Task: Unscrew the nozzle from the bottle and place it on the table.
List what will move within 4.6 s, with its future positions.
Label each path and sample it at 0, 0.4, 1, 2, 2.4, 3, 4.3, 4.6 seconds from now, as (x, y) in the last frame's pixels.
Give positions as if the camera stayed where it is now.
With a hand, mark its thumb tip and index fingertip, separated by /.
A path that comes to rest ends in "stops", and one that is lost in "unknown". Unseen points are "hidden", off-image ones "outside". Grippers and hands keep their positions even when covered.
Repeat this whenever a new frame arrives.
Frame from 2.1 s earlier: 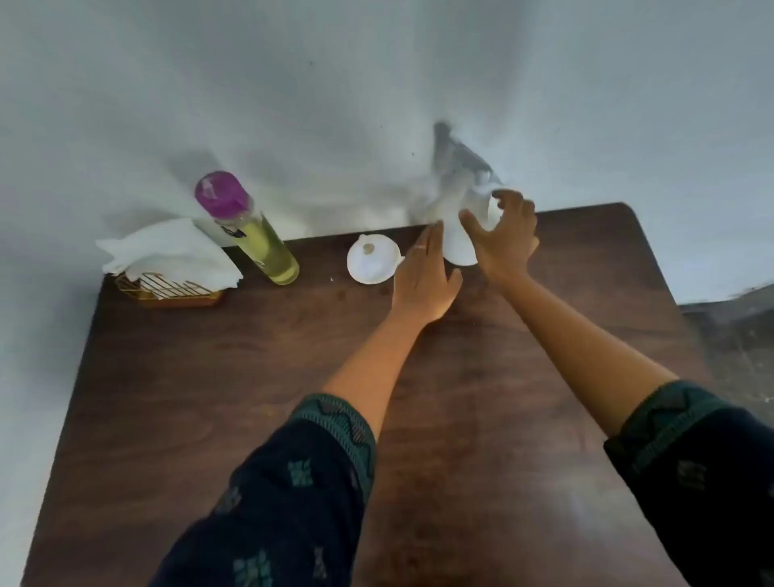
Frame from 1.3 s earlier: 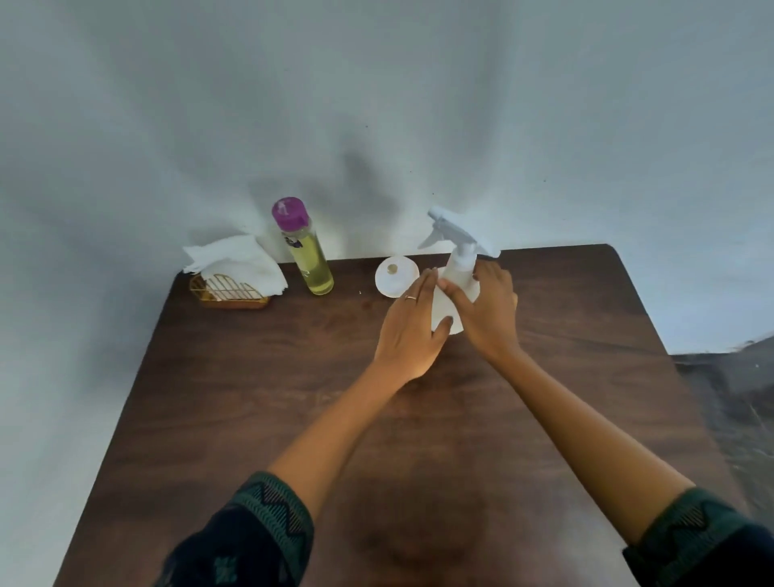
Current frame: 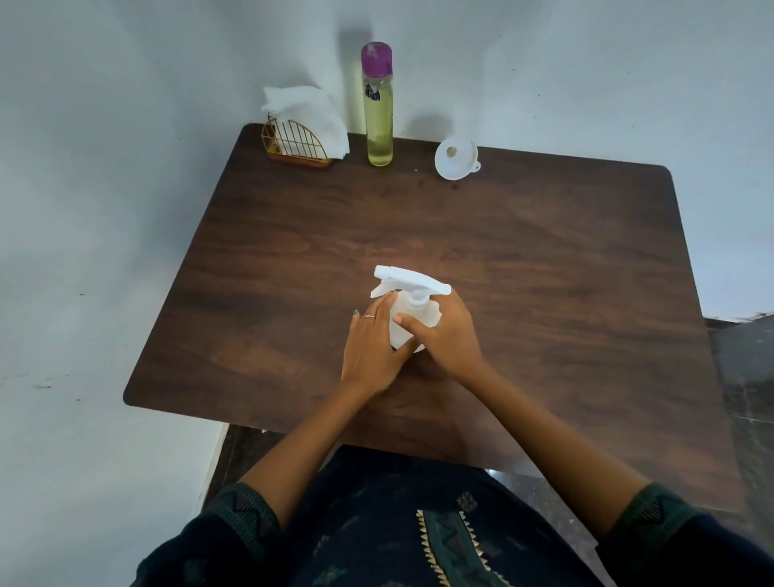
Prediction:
white spray bottle body: (409, 327) (409, 323) (411, 322) (410, 322) (410, 324) (416, 319) (422, 315) (411, 308)
white trigger spray nozzle with tube: (411, 283) (414, 280) (413, 282) (409, 282) (407, 282) (406, 245) (380, 132) (376, 123)
left hand: (418, 329)/(395, 291) (425, 325)/(405, 291) (424, 323)/(399, 290) (426, 324)/(401, 290) (424, 324)/(400, 289) (425, 325)/(398, 284) (436, 278)/(431, 274) (428, 272)/(431, 276)
right hand: (395, 314)/(413, 287) (401, 297)/(425, 283) (409, 304)/(430, 263) (398, 300)/(419, 265) (392, 306)/(407, 265) (401, 272)/(408, 234) (385, 178)/(394, 120) (381, 173)/(390, 109)

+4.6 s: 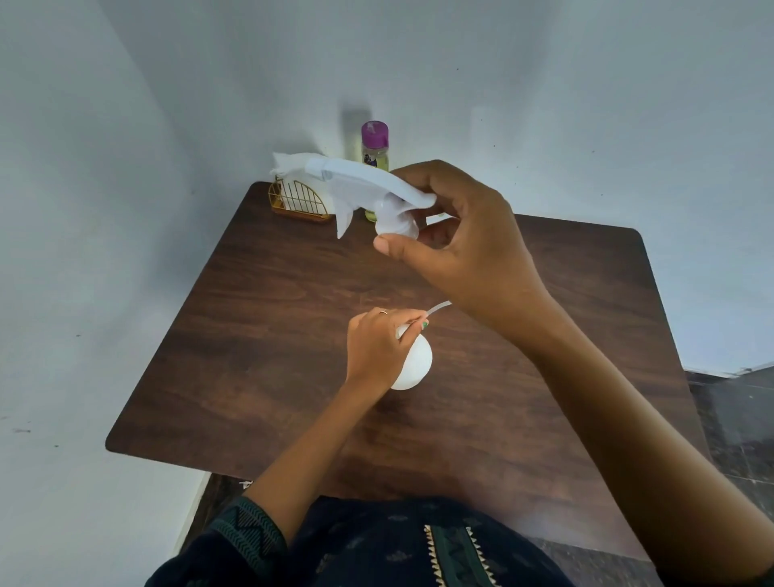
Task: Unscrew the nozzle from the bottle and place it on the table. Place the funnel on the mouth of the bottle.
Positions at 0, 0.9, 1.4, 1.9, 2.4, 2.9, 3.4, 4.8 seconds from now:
white trigger spray nozzle with tube: (373, 191) (480, 330) (450, 336) stops
white plastic funnel: (445, 216) (445, 216) (445, 216) (445, 216) (445, 216) (443, 206) (427, 246) (407, 319)
left hand: (418, 319)/(421, 323) (420, 425)/(419, 421) (407, 444)/(408, 437) (431, 332)/(439, 343) (433, 223)/(418, 204) (431, 220)/(422, 198) (395, 249)/(396, 226) (399, 345)/(383, 330)
right hand: (375, 233)/(384, 183) (485, 345)/(483, 333) (456, 347)/(460, 335) (487, 293)/(480, 286) (464, 225)/(472, 209) (457, 223)/(460, 194) (456, 241)/(451, 220) (430, 302)/(426, 284)

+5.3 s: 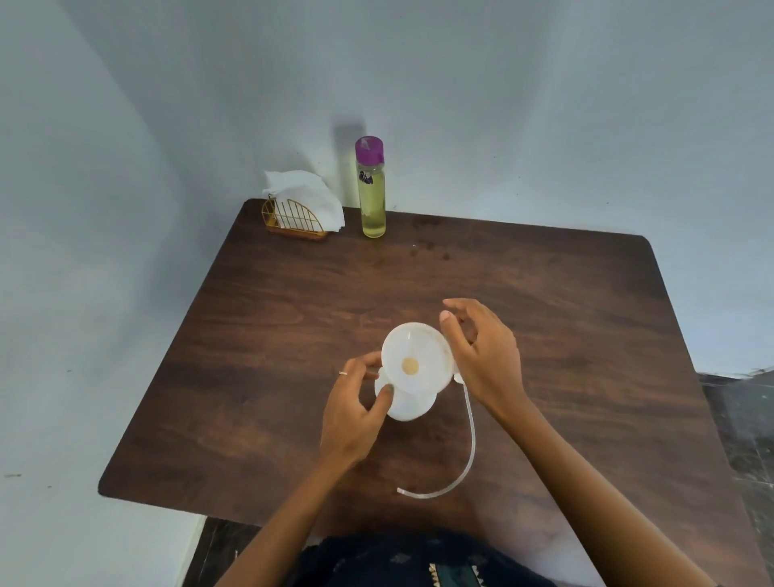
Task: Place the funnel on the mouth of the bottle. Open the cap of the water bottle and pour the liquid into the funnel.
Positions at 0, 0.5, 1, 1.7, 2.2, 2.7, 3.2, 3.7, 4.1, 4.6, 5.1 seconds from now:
clear water bottle with yellow liquid: (373, 200) (373, 200) (373, 191) (391, 198) (416, 191) (431, 220) (434, 227) (434, 230) (437, 232) (432, 222) (433, 233)
purple bottle cap: (369, 150) (369, 150) (369, 151) (393, 124) (414, 40) (457, 107) (465, 105) (461, 134) (465, 138) (485, 105) (534, 298)
left hand: (396, 383)/(387, 360) (363, 264)/(360, 243) (390, 203)/(371, 188) (415, 184)/(390, 178) (454, 167)/(424, 146) (473, 208)/(445, 171) (473, 221)/(449, 186) (472, 225)/(448, 188) (475, 229)/(449, 190) (467, 232)/(442, 196) (465, 248)/(445, 224)
right hand: (446, 310)/(447, 301) (434, 241)/(426, 232) (370, 188)/(382, 172) (431, 148)/(407, 145) (367, 79)/(413, 65) (416, 115)/(450, 116) (451, 175)/(409, 143) (393, 129)/(421, 92) (401, 157)/(443, 134) (458, 134)/(441, 96) (513, 309)/(529, 300)

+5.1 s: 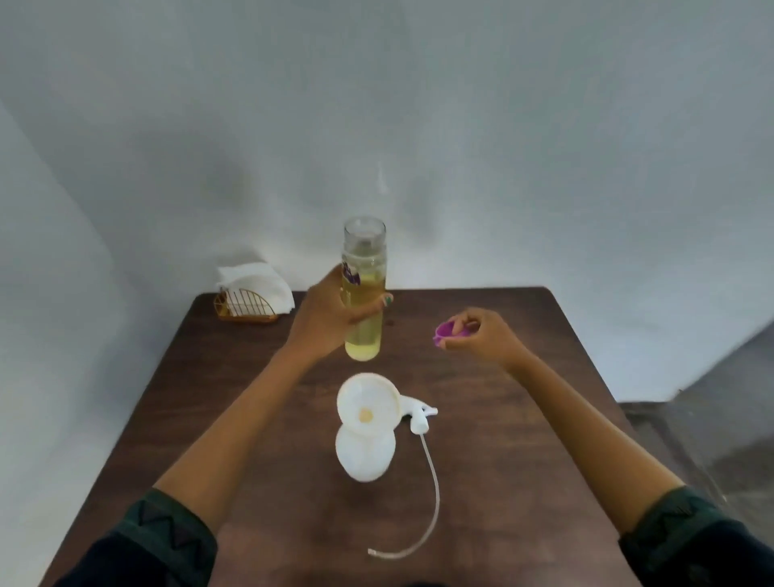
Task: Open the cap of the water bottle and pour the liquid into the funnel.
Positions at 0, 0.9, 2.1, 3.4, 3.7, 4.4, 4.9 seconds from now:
clear water bottle with yellow liquid: (364, 290) (361, 284) (411, 321) (421, 366) stops
purple bottle cap: (452, 333) (458, 449) stops
left hand: (390, 298)/(373, 283) (387, 295)/(370, 279) (353, 360)/(356, 359) (340, 373)/(345, 398) stops
right hand: (442, 347)/(453, 338) (440, 421)/(449, 380) (382, 332)/(387, 313) (402, 395)/(401, 367) stops

